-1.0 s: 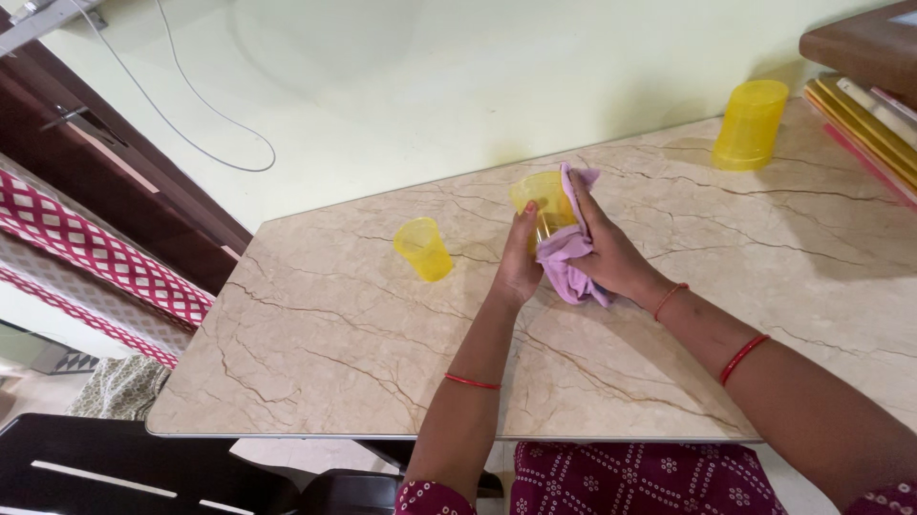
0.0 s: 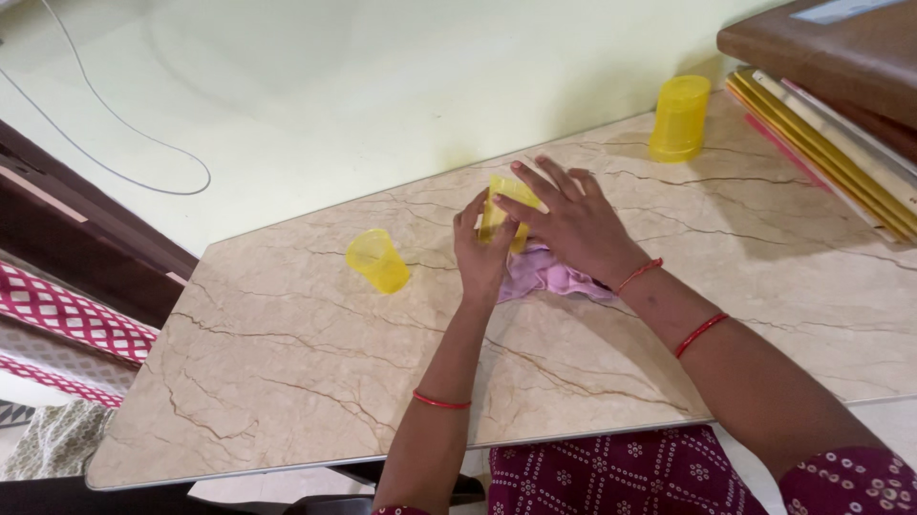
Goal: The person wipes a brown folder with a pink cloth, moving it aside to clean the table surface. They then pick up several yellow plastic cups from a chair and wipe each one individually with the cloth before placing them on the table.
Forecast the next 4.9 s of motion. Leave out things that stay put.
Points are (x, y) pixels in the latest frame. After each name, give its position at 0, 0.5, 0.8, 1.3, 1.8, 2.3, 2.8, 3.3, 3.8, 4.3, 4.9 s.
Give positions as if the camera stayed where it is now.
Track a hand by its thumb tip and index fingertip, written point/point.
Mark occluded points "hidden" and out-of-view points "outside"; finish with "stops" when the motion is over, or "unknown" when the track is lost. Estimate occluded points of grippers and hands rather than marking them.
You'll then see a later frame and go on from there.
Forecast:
pink cloth: (552, 275) (584, 254) (584, 245) (585, 243) (573, 279) (529, 274) (533, 272) (539, 298) (532, 314) (539, 308) (551, 298)
yellow plastic cup: (510, 213) (719, 41) (700, 50) (687, 70) (670, 107) stops
yellow plastic cup: (377, 260) (377, 260) (377, 260) (377, 260) (401, 248) (424, 236) (507, 257) (504, 230) (511, 246) (503, 236) (490, 233)
left hand: (515, 218)/(483, 189) (589, 264)/(585, 221) (589, 258)/(585, 214) (588, 259)/(583, 214) (433, 217)/(359, 204) (433, 228)/(362, 220) (526, 267)/(495, 200) (494, 226)/(489, 197) (496, 226)/(503, 207) (488, 235)/(496, 207) (480, 227)/(443, 198)
right hand: (531, 229)/(515, 184) (674, 76)/(732, 34) (670, 86)/(725, 33) (661, 95)/(709, 44) (529, 256)/(521, 248) (515, 290)/(516, 258) (514, 264)/(510, 238) (509, 284)/(506, 252) (507, 305)/(494, 256) (504, 296)/(497, 255) (520, 280)/(508, 251)

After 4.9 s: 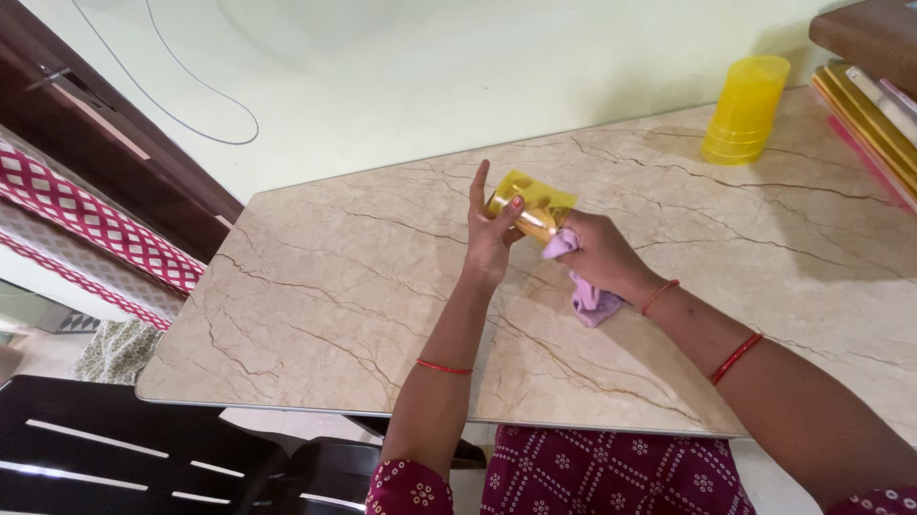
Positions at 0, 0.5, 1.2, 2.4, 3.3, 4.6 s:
pink cloth: (585, 279) (555, 238) (553, 229) (592, 252) (615, 202) (657, 201)
yellow plastic cup: (530, 206) (525, 221) (518, 195) (532, 197) (800, 55) (751, 66)
left hand: (523, 197)/(487, 163) (532, 200)/(502, 168) (542, 205)/(480, 150) (545, 194)/(502, 161) (674, 272)/(667, 216) (562, 195)/(537, 174)
right hand: (555, 256)/(547, 225) (560, 243)/(545, 179) (572, 244)/(541, 217) (571, 202)/(569, 194) (734, 100)/(856, 28) (625, 153)/(643, 146)

